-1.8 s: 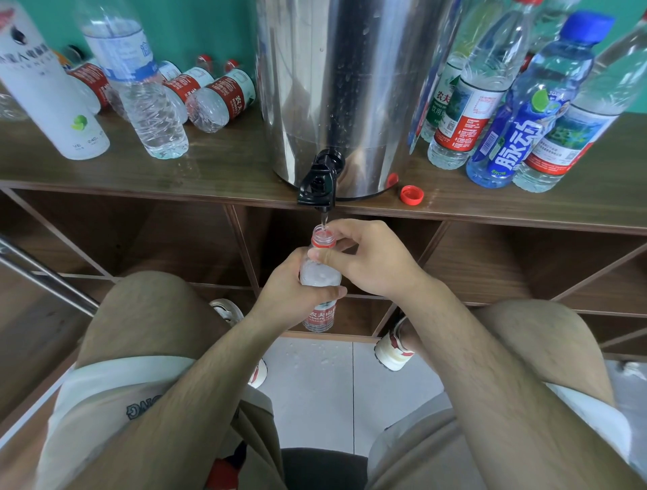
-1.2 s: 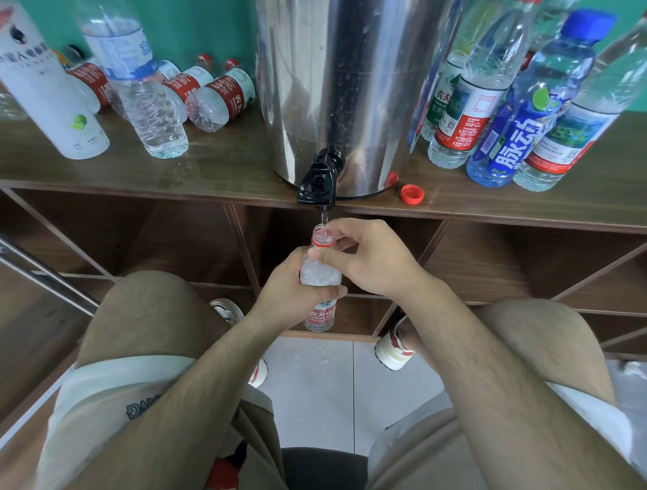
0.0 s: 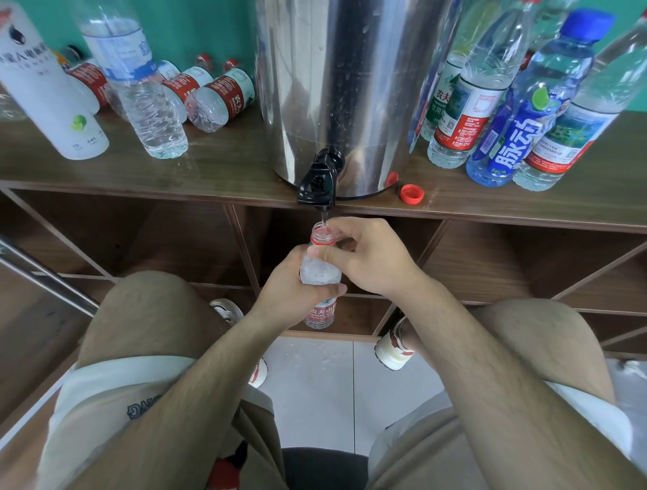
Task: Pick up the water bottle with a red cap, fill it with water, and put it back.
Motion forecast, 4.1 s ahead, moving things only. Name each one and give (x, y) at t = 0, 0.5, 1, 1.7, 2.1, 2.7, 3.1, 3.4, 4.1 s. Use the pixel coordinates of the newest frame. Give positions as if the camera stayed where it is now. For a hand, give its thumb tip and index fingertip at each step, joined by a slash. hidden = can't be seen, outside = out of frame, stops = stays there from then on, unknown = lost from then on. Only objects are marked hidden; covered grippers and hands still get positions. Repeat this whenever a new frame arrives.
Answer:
clear water bottle with red and white label: (320, 278) (321, 268) stops
right hand: (313, 245)/(316, 240) (314, 239)/(317, 234) (311, 241)/(316, 230) (372, 199)/(367, 175) (325, 201)/(317, 182) (339, 203)/(323, 187) (342, 203)/(325, 183) (342, 200)/(323, 183) (341, 196)/(323, 181)

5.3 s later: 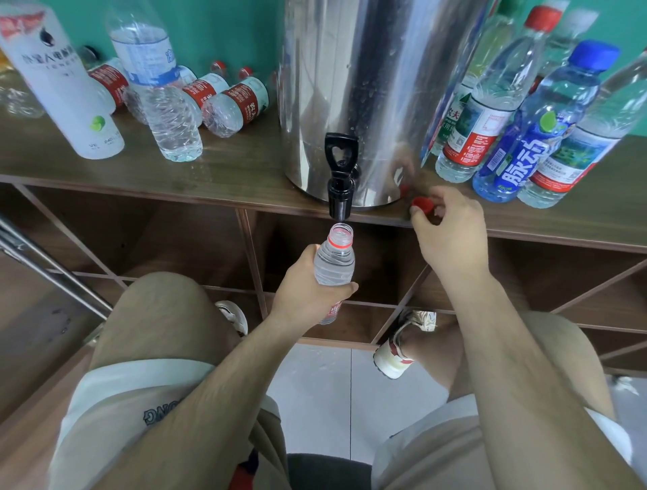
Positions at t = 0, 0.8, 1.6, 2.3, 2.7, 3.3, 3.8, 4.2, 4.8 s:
clear water bottle with red and white label: (334, 273) (343, 291) (356, 307) (341, 255) (226, 132) (233, 96) (246, 86) (262, 66) (262, 66)
red bottle cap: (424, 206) (369, 265) (391, 263) (370, 190) (208, 0) (222, 3) outside outside outside
red bottle cap: (246, 73) (246, 73) (246, 73) (246, 73) (246, 73) (246, 73) (246, 73) (246, 73) (230, 72)
left hand: (356, 284)/(334, 255) (351, 311)/(340, 282) (379, 327)/(371, 293) (370, 280)/(333, 240) (250, 131)/(241, 107) (228, 102)/(215, 73) (206, 119)/(212, 107) (211, 117)/(210, 105) (194, 121)/(196, 112)
right hand: (415, 209)/(431, 191) (373, 270)/(360, 248) (373, 243)/(414, 278) (335, 158)/(401, 219) (223, 194)/(244, 121) (215, 130)/(259, 83) (213, 150)/(215, 108) (220, 144)/(225, 101) (198, 126)/(203, 104)

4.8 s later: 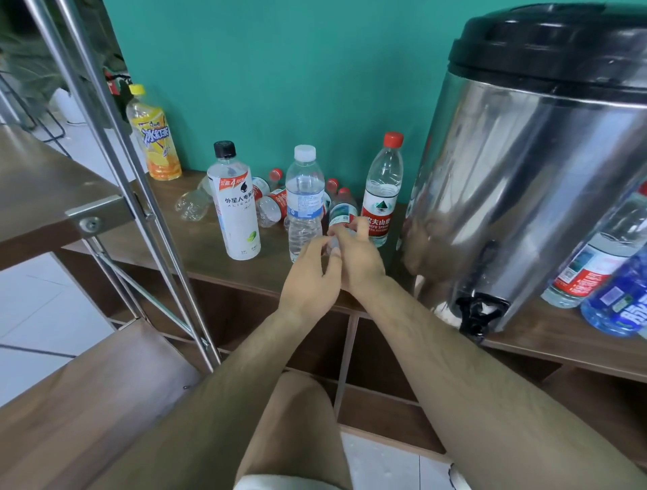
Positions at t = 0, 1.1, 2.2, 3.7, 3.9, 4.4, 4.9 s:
clear water bottle with red and white label: (341, 222) (397, 407) (411, 405) (431, 385) (432, 386) (435, 388) (430, 390)
red bottle cap: (344, 192) (403, 343) (489, 369) hidden hidden (548, 341) (548, 341)
black dispenser tap lever: (488, 307) (488, 307) (488, 307) (472, 307) (466, 327) (462, 331) (462, 331)
left hand: (335, 248)/(331, 236) (433, 434)/(413, 384) (440, 440)/(446, 392) (465, 410)/(447, 355) (463, 412)/(445, 356) (464, 410)/(454, 359) (458, 418)/(441, 364)
right hand: (328, 245)/(333, 227) (476, 416)/(478, 399) (485, 364)/(493, 380) (474, 330)/(461, 304) (493, 342)/(462, 318) (453, 381)/(453, 353) (440, 380)/(435, 367)

